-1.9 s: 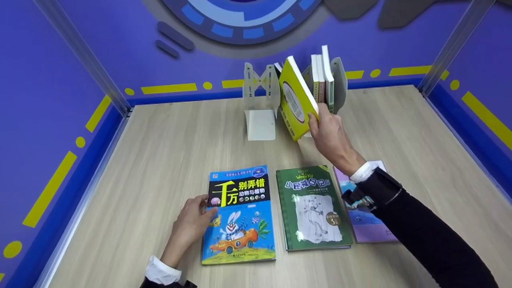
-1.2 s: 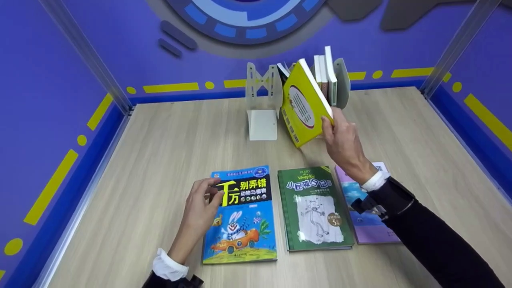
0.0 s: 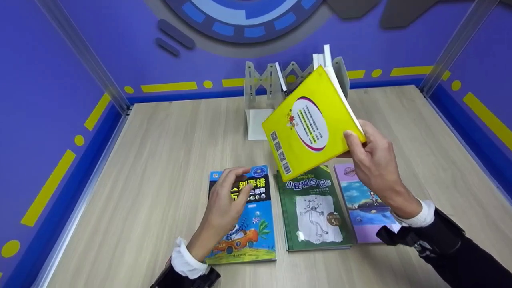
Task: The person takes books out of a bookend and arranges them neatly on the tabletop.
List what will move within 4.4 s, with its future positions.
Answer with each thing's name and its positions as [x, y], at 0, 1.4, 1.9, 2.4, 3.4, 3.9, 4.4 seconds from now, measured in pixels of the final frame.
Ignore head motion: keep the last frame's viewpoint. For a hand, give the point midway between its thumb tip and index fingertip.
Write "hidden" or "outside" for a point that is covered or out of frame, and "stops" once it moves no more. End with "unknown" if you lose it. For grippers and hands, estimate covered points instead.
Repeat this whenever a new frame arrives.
yellow English reading workbook: [310, 125] [289, 161] [285, 160] [285, 153] [276, 147] [258, 153] [239, 168]
left hand: [255, 180] [294, 190] [285, 185] [279, 174] [261, 161] [246, 157] [225, 168]
right hand: [342, 131] [318, 157] [310, 153] [305, 148] [314, 146] [318, 145] [330, 136]

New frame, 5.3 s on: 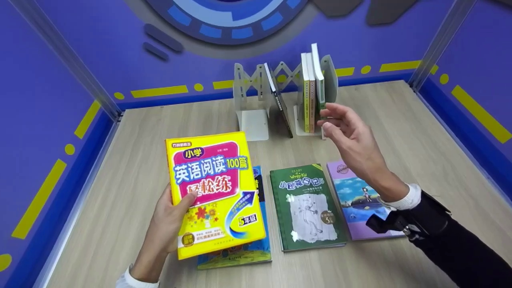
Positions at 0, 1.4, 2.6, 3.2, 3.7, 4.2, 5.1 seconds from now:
yellow English reading workbook: [216, 194] [231, 211] [231, 209] [232, 210] stops
left hand: [197, 186] [213, 198] [213, 196] [215, 197] [217, 201] [213, 207] [216, 207]
right hand: [328, 120] [293, 103] [277, 95] [274, 95] [275, 93] [279, 90] [285, 100]

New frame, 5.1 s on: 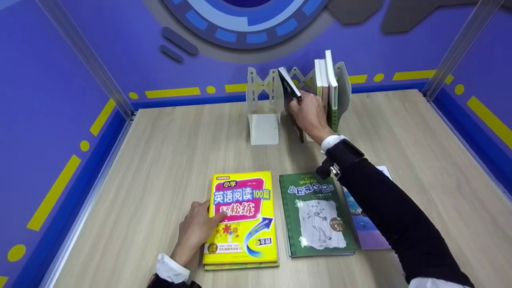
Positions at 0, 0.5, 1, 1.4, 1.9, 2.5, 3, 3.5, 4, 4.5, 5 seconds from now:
black Sherlock Holmes book: [291, 102] [293, 104] [296, 104] [298, 104] [300, 105] [305, 109] [309, 112] [311, 116] [311, 123] [306, 134] [299, 141]
left hand: [224, 209] [224, 210] [223, 207] [222, 208] [221, 206] [220, 194] [229, 180] [243, 170] [268, 165] [291, 168] [297, 171]
right hand: [297, 105] [305, 111] [306, 113] [310, 116] [313, 116] [320, 121] [325, 126] [330, 132] [330, 142] [327, 153] [321, 157]

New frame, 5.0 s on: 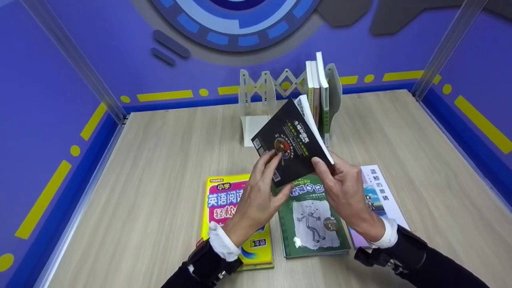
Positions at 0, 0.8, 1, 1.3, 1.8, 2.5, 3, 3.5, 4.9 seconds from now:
black Sherlock Holmes book: [291, 142] [286, 148] [285, 149] [286, 154] [287, 157] [290, 163] [287, 168] [288, 186] [271, 199]
left hand: [289, 172] [288, 176] [288, 176] [288, 178] [287, 179] [288, 180] [285, 178] [281, 182] [264, 191]
right hand: [313, 158] [300, 164] [298, 164] [293, 166] [289, 171] [286, 172] [288, 169] [300, 166] [329, 114]

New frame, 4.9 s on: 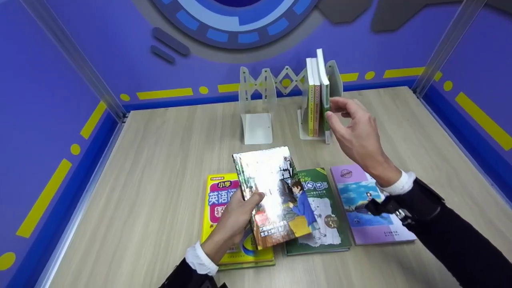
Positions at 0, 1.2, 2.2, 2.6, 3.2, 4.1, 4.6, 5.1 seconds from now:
black Sherlock Holmes book: [272, 197] [291, 198] [305, 199] [307, 200] [309, 202] [311, 207] stops
left hand: [265, 188] [283, 189] [297, 191] [301, 192] [302, 194] [290, 196] stops
right hand: [330, 111] [318, 91] [309, 93] [309, 96] stops

